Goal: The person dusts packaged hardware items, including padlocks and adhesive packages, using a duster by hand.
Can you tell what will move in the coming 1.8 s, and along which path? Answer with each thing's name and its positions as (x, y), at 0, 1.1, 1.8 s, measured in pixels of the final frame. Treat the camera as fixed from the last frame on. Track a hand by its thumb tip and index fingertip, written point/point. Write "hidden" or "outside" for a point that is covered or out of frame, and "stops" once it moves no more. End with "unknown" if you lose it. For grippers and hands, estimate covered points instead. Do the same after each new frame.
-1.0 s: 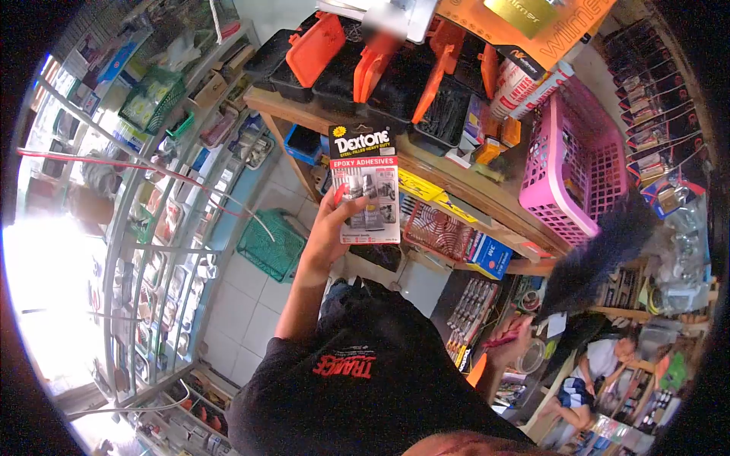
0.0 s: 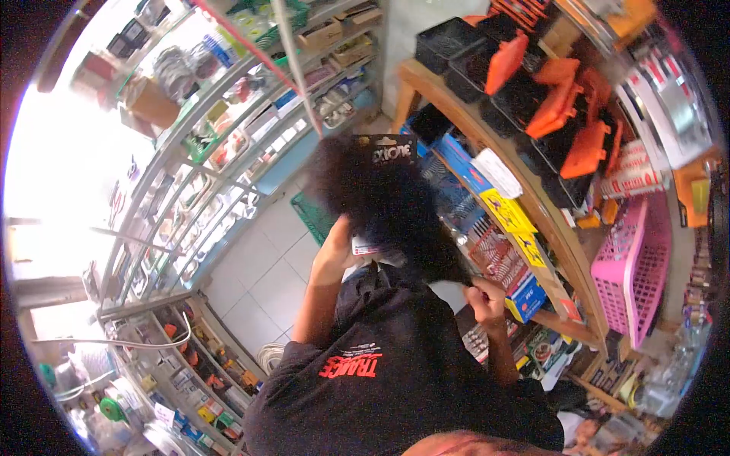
black feather duster: (390, 211) (380, 191) (384, 194)
left hand: (358, 219)/(375, 194) (376, 208)/(373, 183) (373, 209)/(370, 188)
right hand: (470, 287)/(476, 297) (458, 269)/(459, 280) (478, 267)/(479, 268)

